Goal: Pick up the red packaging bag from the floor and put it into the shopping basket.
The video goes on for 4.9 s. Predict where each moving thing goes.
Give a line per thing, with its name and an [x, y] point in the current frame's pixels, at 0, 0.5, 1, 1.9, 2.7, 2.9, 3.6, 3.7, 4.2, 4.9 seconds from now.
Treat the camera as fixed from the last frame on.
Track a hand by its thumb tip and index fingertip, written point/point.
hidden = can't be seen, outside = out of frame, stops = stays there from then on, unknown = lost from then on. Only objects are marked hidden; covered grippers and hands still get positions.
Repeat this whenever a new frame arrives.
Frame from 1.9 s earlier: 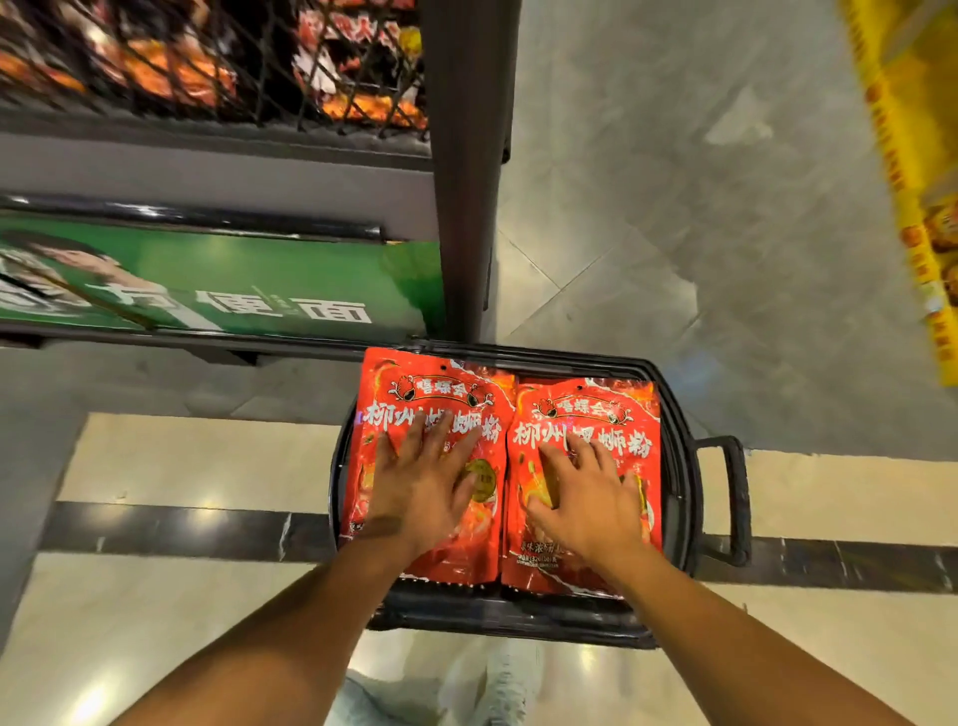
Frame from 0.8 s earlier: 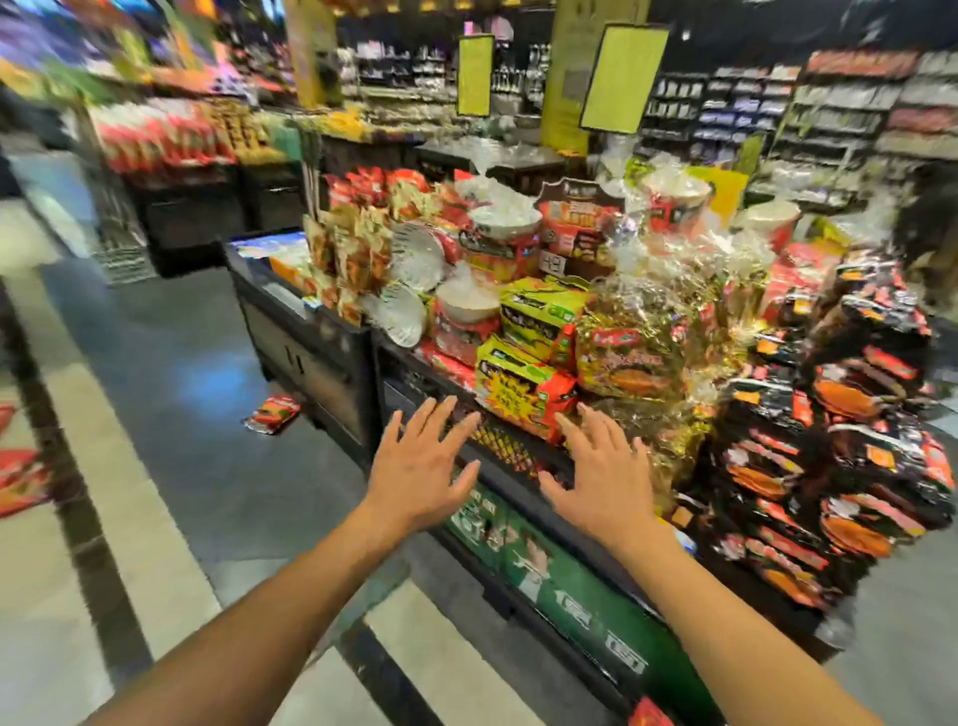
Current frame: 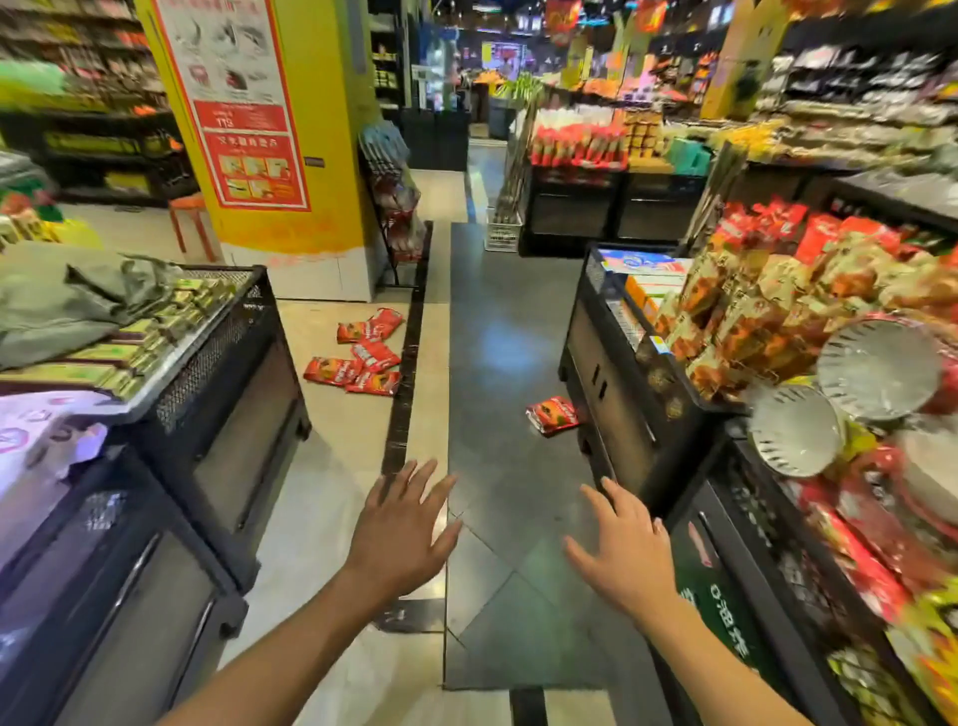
red noodle bag: [552, 415] [552, 415] [552, 415] [552, 415] [552, 417] [543, 412] [442, 334] [422, 330] [344, 331] [331, 382]
left hand: [460, 521]/[453, 480] [449, 404]/[437, 384] [468, 305]/[462, 297] [538, 313]/[535, 310] [541, 407]/[532, 408] [531, 403]/[529, 404] [440, 326]/[438, 329] [420, 321]/[416, 324] [346, 325]/[340, 330] [335, 378]/[330, 382]
right hand: [563, 539]/[584, 486] [520, 415]/[529, 389] [513, 325]/[525, 310] [555, 330]/[564, 328] [550, 416]/[553, 427] [546, 410]/[546, 415] [456, 334]/[457, 334] [436, 327]/[437, 328] [388, 324]/[389, 326] [371, 373]/[384, 370]

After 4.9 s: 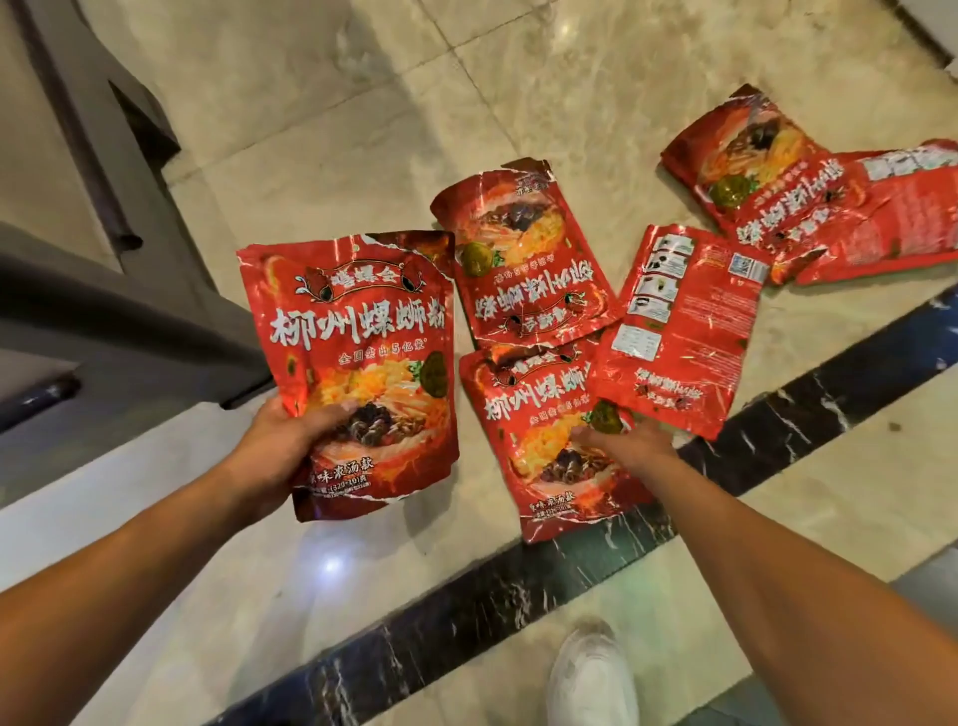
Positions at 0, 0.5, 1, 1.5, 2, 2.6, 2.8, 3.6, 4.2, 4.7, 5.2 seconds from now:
red noodle bag: [362, 377] [349, 349] hidden hidden hidden hidden hidden hidden hidden hidden hidden
red noodle bag: [554, 437] [553, 455] outside hidden hidden hidden hidden hidden hidden hidden hidden
left hand: [358, 400]/[353, 378] [339, 379]/[332, 353] unknown
right hand: [565, 427]/[638, 418] [554, 464]/[582, 464] outside unknown

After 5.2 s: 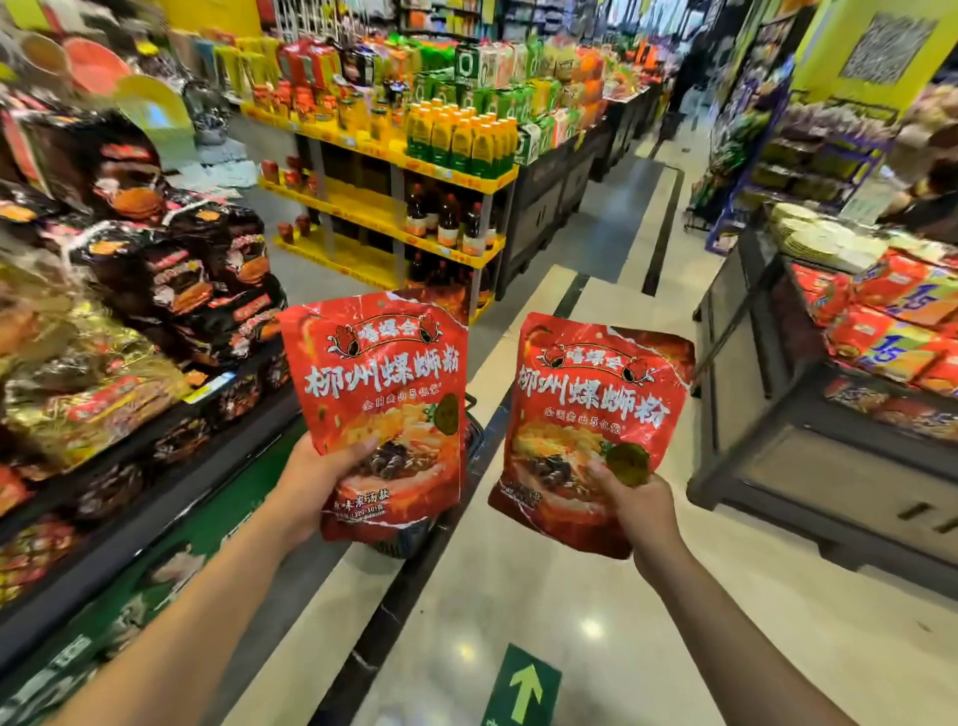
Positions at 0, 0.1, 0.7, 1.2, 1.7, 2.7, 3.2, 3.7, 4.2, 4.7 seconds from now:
red noodle bag: [383, 418] [381, 391] [350, 278] [327, 314] [356, 418] [379, 479] stops
red noodle bag: [590, 434] [574, 406] [487, 287] [426, 286] [418, 370] [424, 431] stops
left hand: [385, 445]/[370, 421] [387, 409]/[370, 394] [352, 283]/[341, 277] [344, 307]/[328, 309] [366, 387]/[351, 407] [380, 461]/[336, 469] [391, 443]/[370, 441] [392, 452]/[370, 448] [386, 441]/[366, 441] [327, 386]/[306, 386]
right hand: [585, 459]/[599, 459] [567, 424]/[581, 426] [481, 278]/[492, 285] [437, 276]/[440, 277] [423, 353]/[426, 356] [418, 413]/[412, 391] [409, 434]/[395, 420] [411, 443]/[395, 426] [404, 434]/[393, 422] [340, 360]/[329, 355]

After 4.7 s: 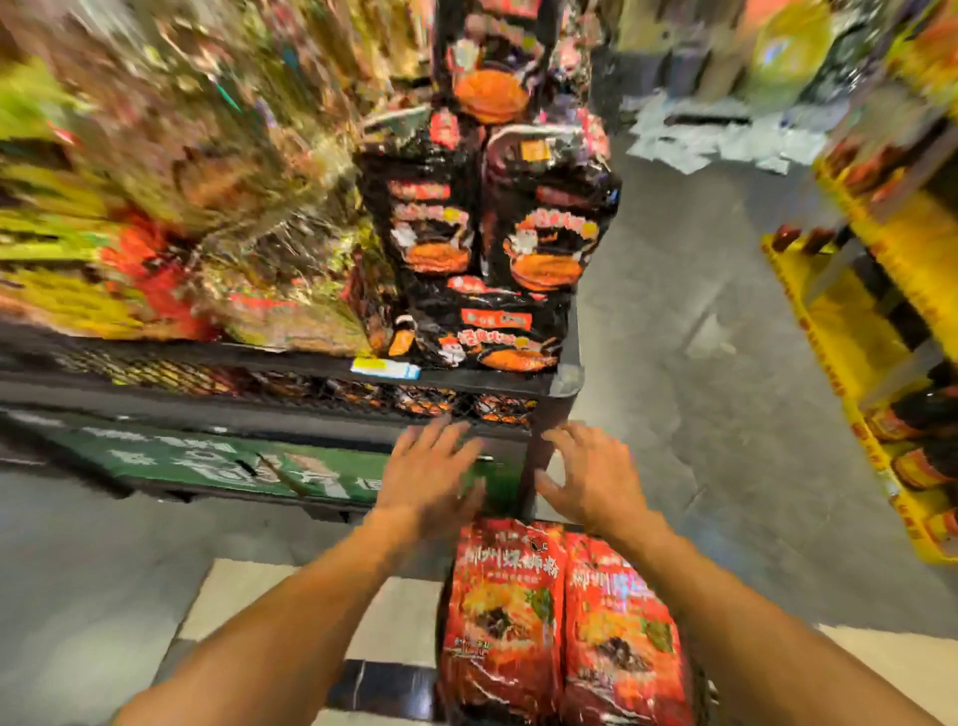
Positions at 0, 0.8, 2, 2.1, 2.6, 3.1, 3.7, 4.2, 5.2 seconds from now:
left hand: [477, 493]/[472, 459] outside unknown
right hand: [539, 478]/[550, 449] outside unknown

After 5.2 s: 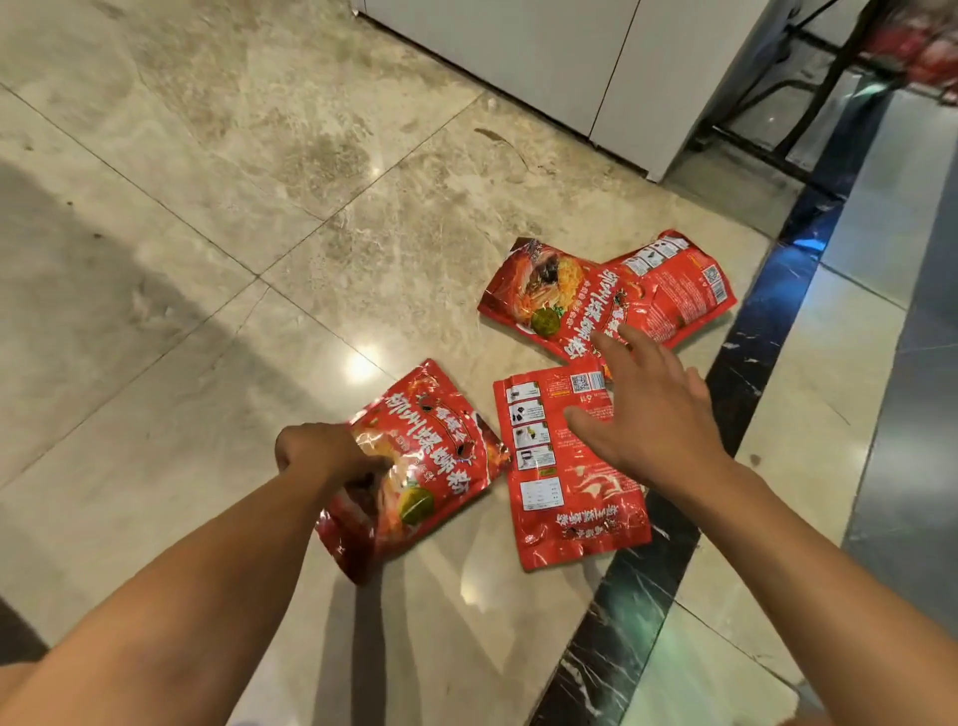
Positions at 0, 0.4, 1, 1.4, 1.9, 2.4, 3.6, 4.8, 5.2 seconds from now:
red noodle bag: [410, 467] [395, 470] [406, 412] [375, 311] [363, 307] [352, 304] hidden hidden hidden
red noodle bag: [570, 467] [570, 467] [570, 464] [561, 378] [561, 406] [562, 390] hidden hidden hidden
left hand: [400, 459]/[340, 447] [399, 474]/[365, 466] [413, 425]/[398, 403] [383, 328]/[362, 297] [369, 316]/[340, 289] [353, 312]/[324, 288] unknown
right hand: [563, 401]/[600, 322] [582, 448]/[619, 378] [575, 459]/[599, 453] [584, 397]/[573, 418] [600, 442]/[577, 452] [554, 432]/[570, 428] unknown

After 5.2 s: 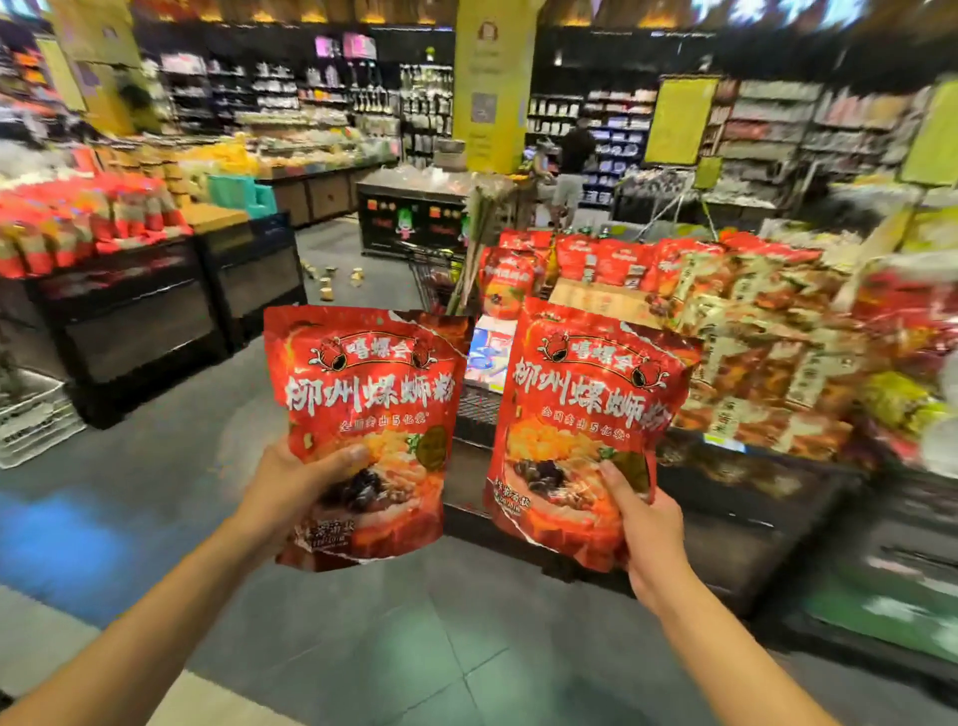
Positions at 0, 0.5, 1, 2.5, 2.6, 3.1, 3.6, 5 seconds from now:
red noodle bag: [364, 436] [871, 490] outside outside outside outside outside outside
red noodle bag: [587, 431] outside outside hidden hidden hidden outside outside
left hand: [368, 458]/[353, 435] [881, 507]/[844, 468] outside outside outside outside outside outside
right hand: [601, 467]/[601, 467] outside outside unknown

